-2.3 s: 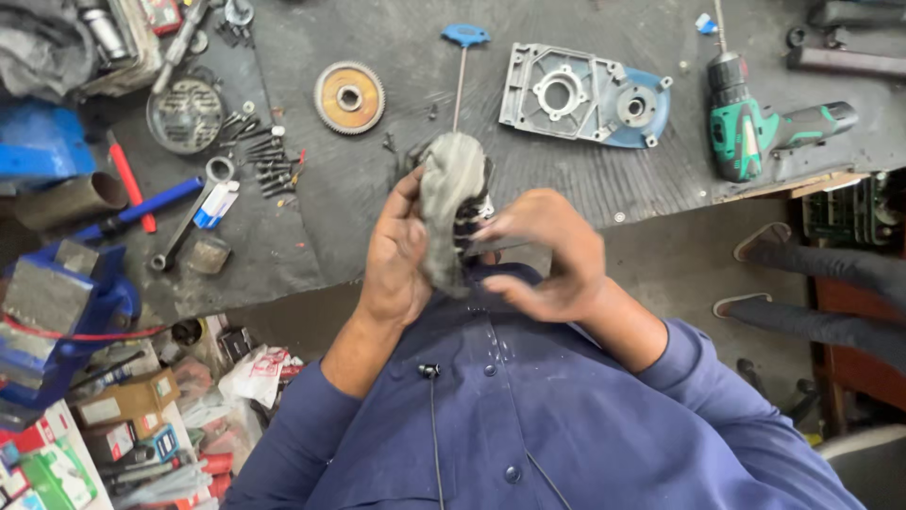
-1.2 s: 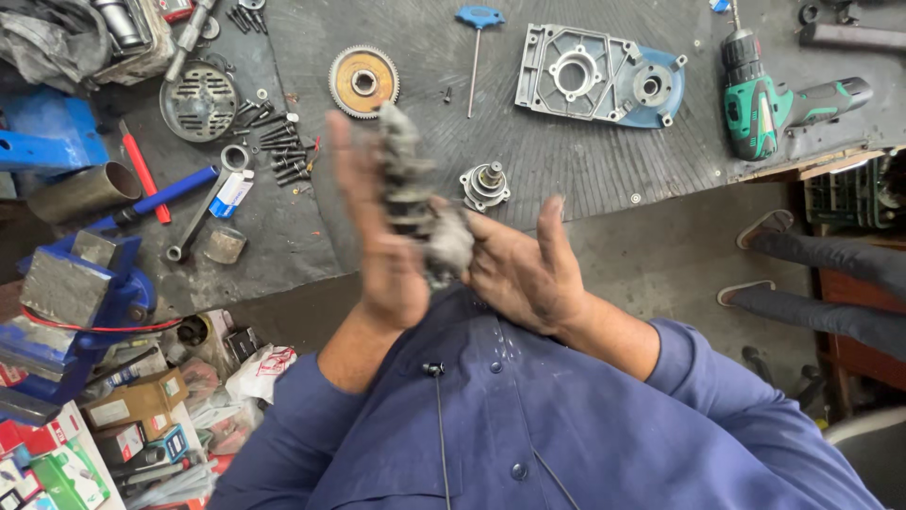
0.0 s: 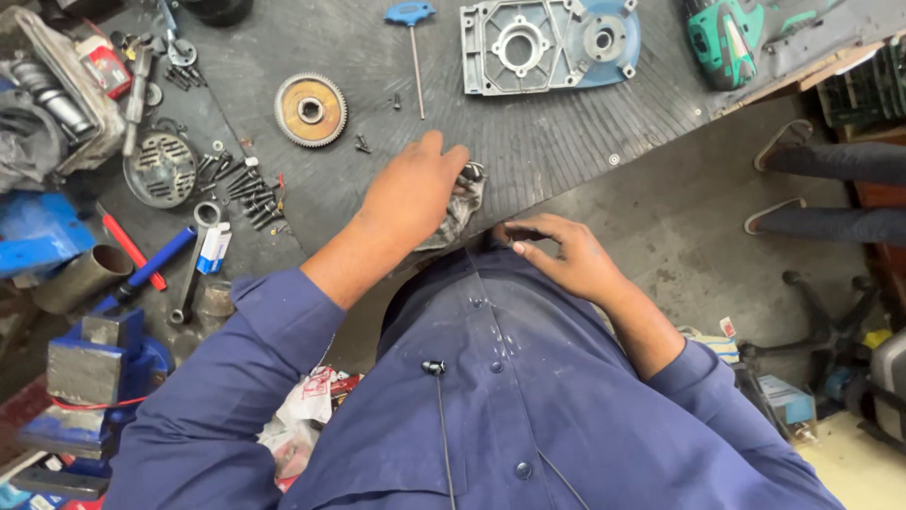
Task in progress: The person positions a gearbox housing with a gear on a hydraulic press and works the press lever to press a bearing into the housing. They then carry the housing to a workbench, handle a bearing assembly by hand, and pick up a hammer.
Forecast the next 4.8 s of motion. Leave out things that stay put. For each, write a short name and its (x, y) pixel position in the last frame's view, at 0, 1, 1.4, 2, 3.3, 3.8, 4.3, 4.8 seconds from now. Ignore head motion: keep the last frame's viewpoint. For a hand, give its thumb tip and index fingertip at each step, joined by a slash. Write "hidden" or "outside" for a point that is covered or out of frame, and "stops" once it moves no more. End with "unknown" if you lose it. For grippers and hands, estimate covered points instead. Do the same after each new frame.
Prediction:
black and white striped rag: (456, 210) (539, 184) (584, 160) (468, 141) (528, 135) (519, 115) stops
crankshaft with flanged bearing assembly: (469, 173) (555, 129) (575, 105) (608, 64) (553, 111) (594, 141) (605, 135) (602, 144)
left hand: (444, 182)/(453, 164) (511, 187)/(535, 156) (584, 148)/(596, 117) (503, 86)/(502, 66) (496, 135)/(512, 79) (609, 167)/(587, 93) (642, 138)/(624, 89) (646, 145)/(622, 99)
right hand: (519, 250)/(512, 227) (582, 158)/(544, 96) (578, 84)/(535, 119) (670, 15)/outside (579, 37)/(522, 84) (598, 40)/(556, 142) (603, 45)/(556, 122) (606, 55)/(539, 128)

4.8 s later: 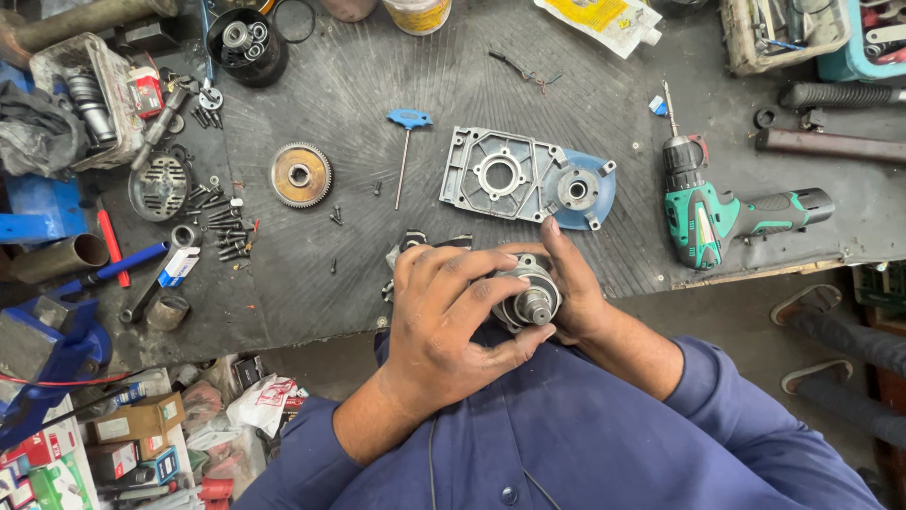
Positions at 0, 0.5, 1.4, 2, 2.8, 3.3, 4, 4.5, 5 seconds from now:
crankshaft with flanged bearing assembly: (528, 299) (523, 282) (495, 299) (494, 305) (492, 305) (491, 296) (497, 313) (497, 315) (489, 297)
left hand: (544, 326)/(518, 284) (533, 317)/(515, 261) (463, 308)/(505, 283) (458, 318)/(510, 296) (455, 320)/(511, 296) (445, 306)/(492, 286) (457, 332)/(519, 294) (452, 334)/(522, 295) (440, 313)/(489, 282)
right hand: (553, 218)/(483, 260) (545, 204)/(477, 257) (504, 225)/(475, 297) (494, 233)/(480, 306) (495, 234)/(479, 306) (499, 226)/(468, 295) (495, 229)/(476, 298) (495, 230)/(479, 301) (501, 229)/(466, 293)

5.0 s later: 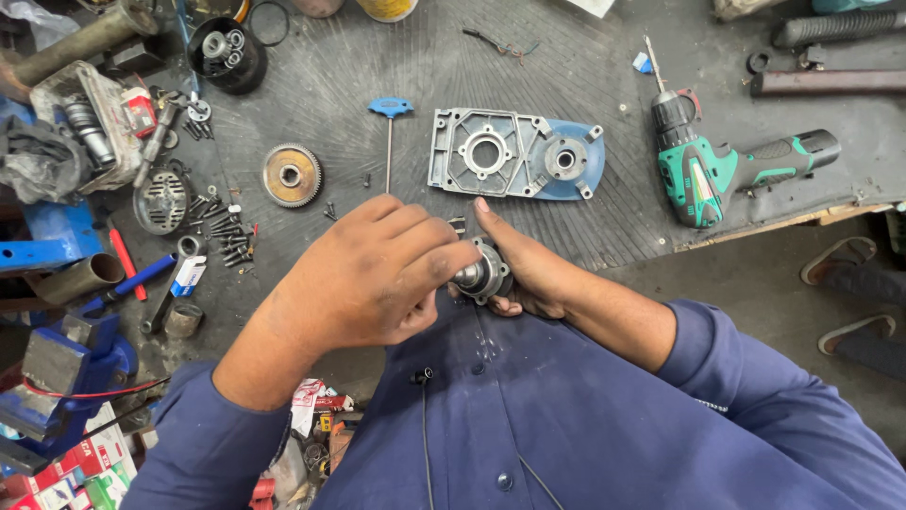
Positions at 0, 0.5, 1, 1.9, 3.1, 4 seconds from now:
crankshaft with flanged bearing assembly: (480, 271) (472, 256) (471, 257) (465, 258) (462, 309) (428, 311)
left hand: (430, 290)/(472, 253) (454, 283)/(448, 257) (453, 290)/(441, 276) (354, 246)/(354, 223) (357, 249)/(347, 241) (348, 249)/(336, 243)
right hand: (489, 202)/(461, 271) (488, 209)/(459, 211) (460, 257)/(461, 209) (488, 206)/(433, 241) (507, 283)/(452, 265) (450, 296)/(440, 259)

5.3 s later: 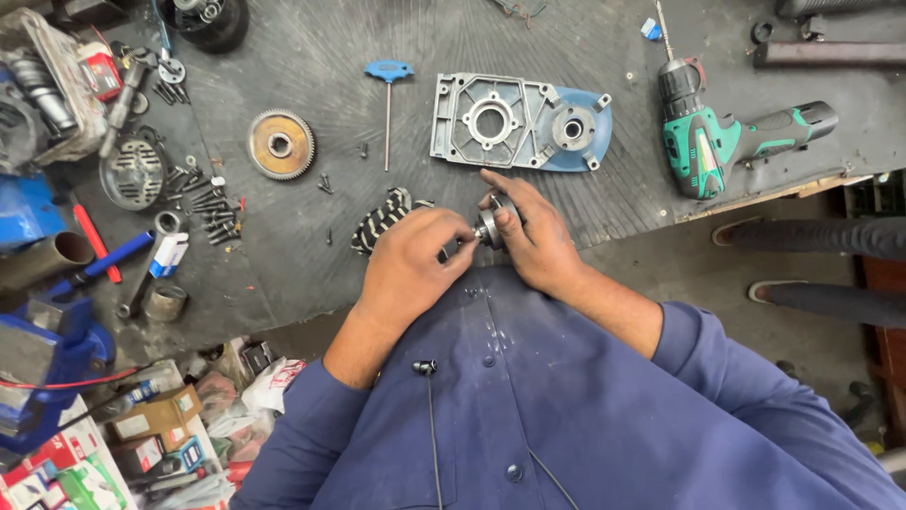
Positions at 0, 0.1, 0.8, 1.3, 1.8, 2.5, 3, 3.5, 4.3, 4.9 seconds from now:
crankshaft with flanged bearing assembly: (490, 227) (493, 222) (488, 209) (487, 209) (488, 210) (517, 189) (578, 143) (568, 172) (526, 191) (521, 190)
silver and blue gearbox housing: (521, 123) (521, 123) (521, 123) (521, 123) (521, 123) (521, 123) (522, 121) (531, 167) (526, 183) (524, 185)
left hand: (470, 248)/(462, 237) (474, 242)/(466, 228) (487, 234)/(473, 198) (483, 232)/(467, 200) (484, 236)/(469, 201) (457, 222)/(462, 193) (451, 154)/(506, 61) (493, 237)/(492, 126) (504, 252)/(492, 154) (504, 254)/(490, 159)
right hand: (493, 211)/(486, 172) (498, 208)/(489, 169) (507, 179)/(474, 162) (505, 183)/(478, 159) (507, 181)/(477, 161) (546, 141)/(504, 150) (622, 111)/(554, 115) (568, 216)/(579, 122) (523, 226)/(520, 151) (515, 229)/(529, 152)

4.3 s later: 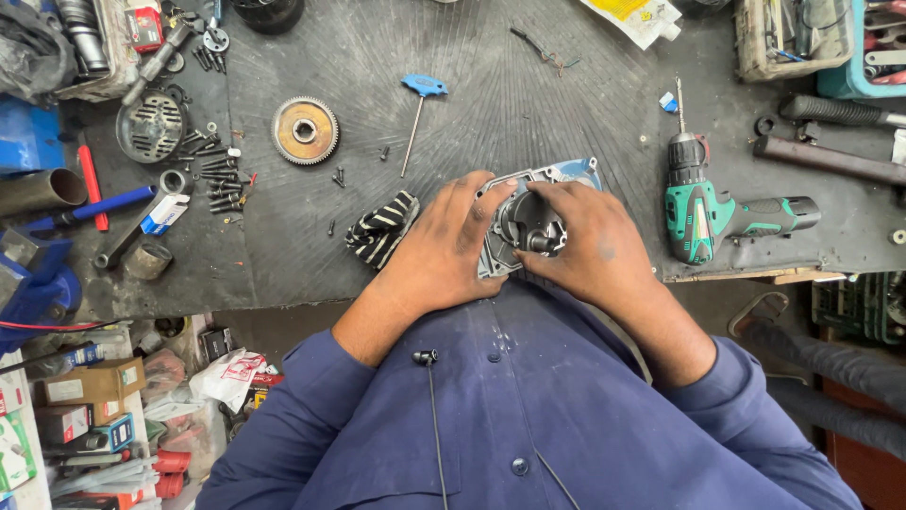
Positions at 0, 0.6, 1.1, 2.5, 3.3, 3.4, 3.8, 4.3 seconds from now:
crankshaft with flanged bearing assembly: (531, 224) (525, 223) (518, 223) (279, 239) (268, 256) (242, 288) (157, 339) outside
silver and blue gearbox housing: (532, 217) (530, 218) (526, 220) (294, 251) (284, 273) (276, 291) (189, 348) outside
hammer with dark red handle: (832, 160) (832, 160) (832, 160) (832, 160) (832, 160) (877, 162) (890, 205) (392, 303)
left hand: (499, 278)/(508, 182) (498, 280)/(505, 187) (498, 280)/(490, 185) (321, 313)/(329, 293) (305, 320)/(286, 272) (309, 317)/(281, 272) (234, 359)/(199, 336) (44, 439)/(26, 415)
right hand: (522, 257)/(533, 186) (513, 259)/(540, 189) (540, 292)/(537, 157) (321, 350)/(369, 255) (876, 110)/outside (857, 123)/outside (885, 159)/outside (530, 181)/(560, 162)

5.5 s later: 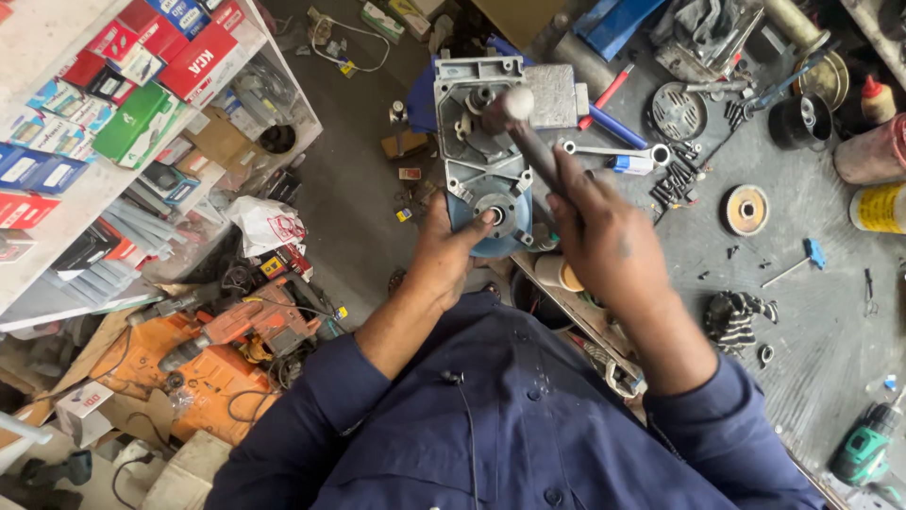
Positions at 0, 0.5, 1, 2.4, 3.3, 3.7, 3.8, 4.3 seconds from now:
hammer with dark red handle: (532, 144) (586, 136) (634, 135) (559, 82) (699, 107) (692, 108) (705, 116) (575, 149)
right hand: (557, 202)/(565, 149) (596, 208)/(614, 162) (628, 214)/(661, 166) (579, 149)/(597, 84) (637, 161)/(696, 75) (645, 168)/(696, 101) (623, 170)/(667, 103) (571, 195)/(586, 148)

